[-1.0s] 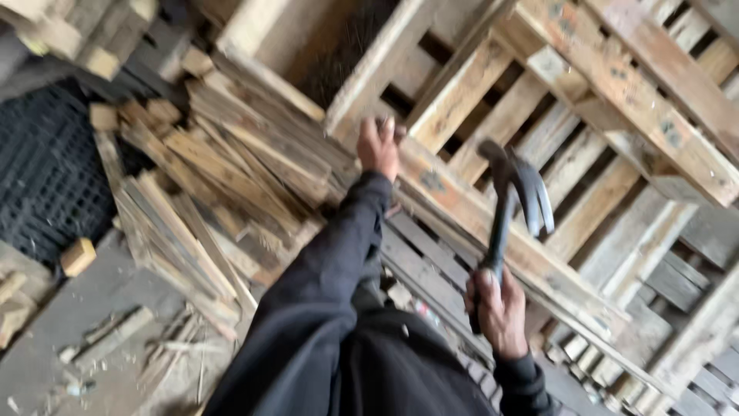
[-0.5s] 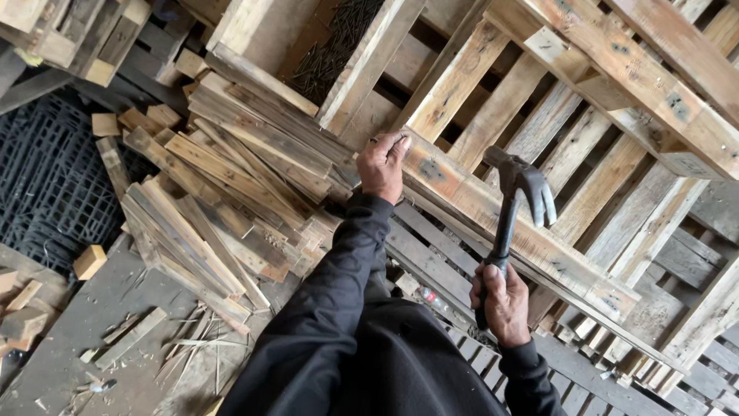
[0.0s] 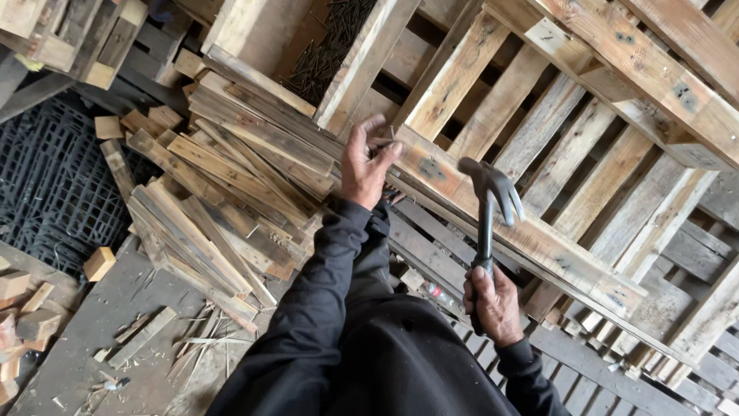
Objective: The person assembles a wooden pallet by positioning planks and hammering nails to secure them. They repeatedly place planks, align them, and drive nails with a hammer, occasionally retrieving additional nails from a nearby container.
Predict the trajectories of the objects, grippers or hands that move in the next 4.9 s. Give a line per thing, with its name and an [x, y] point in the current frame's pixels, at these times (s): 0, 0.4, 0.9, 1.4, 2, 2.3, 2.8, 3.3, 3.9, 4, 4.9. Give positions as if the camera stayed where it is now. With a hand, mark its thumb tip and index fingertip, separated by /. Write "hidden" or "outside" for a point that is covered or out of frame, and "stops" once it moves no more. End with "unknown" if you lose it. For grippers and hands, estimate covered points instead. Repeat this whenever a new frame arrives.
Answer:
claw hammer: [487, 217] [493, 201] [551, 190] [673, 286] [584, 201] [575, 241] [500, 216] [581, 226] [459, 187] [508, 163] [448, 188]
steel nail: [390, 135] [410, 146] [410, 150] hidden hidden hidden hidden hidden hidden hidden hidden
left hand: [393, 140]/[394, 133] [409, 148]/[409, 140] [417, 182]/[378, 138] [427, 184]/[377, 147] [433, 179]/[378, 139] [430, 183]/[376, 143] [429, 181]/[377, 146] [432, 182]/[382, 149] [433, 185]/[379, 147] [433, 185]/[379, 148] [434, 179]/[373, 143]
right hand: [476, 269]/[471, 276] [482, 266]/[475, 265] [502, 264]/[488, 258] [679, 320]/[609, 256] [537, 283]/[515, 282] [483, 259]/[480, 255] [495, 237]/[481, 251] [516, 245]/[504, 252] [483, 227]/[478, 223] [506, 215]/[501, 210] [473, 223]/[469, 223]

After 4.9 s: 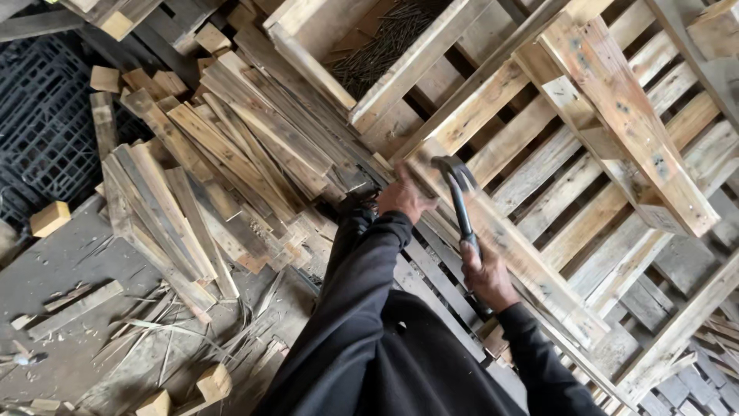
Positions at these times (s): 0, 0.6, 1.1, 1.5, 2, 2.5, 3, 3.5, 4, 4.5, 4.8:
claw hammer: [460, 208] [521, 205] [466, 273] [477, 281] [499, 325] [497, 340] [513, 346] [563, 412] outside outside [496, 353]
small bunch of nails: hidden hidden hidden [344, 56] [487, 247] [487, 247] [493, 268] [494, 200] [477, 198] [503, 306] [495, 242]
left hand: [439, 201]/[390, 156] [359, 87]/[357, 89] [354, 80]/[350, 76] [341, 37]/[339, 49] [490, 245]/[488, 244] [482, 248]/[477, 245] [497, 273]/[499, 269] [497, 203]/[501, 198] [484, 209]/[496, 204] [505, 300]/[502, 297] [499, 250]/[500, 247]
right hand: [478, 243]/[471, 244] [503, 258]/[487, 266] [464, 303]/[457, 314] [471, 311]/[457, 322] [476, 344]/[464, 349] [466, 356]/[456, 356] [476, 364]/[463, 366] [499, 389]/[494, 376] outside outside [459, 374]/[444, 372]

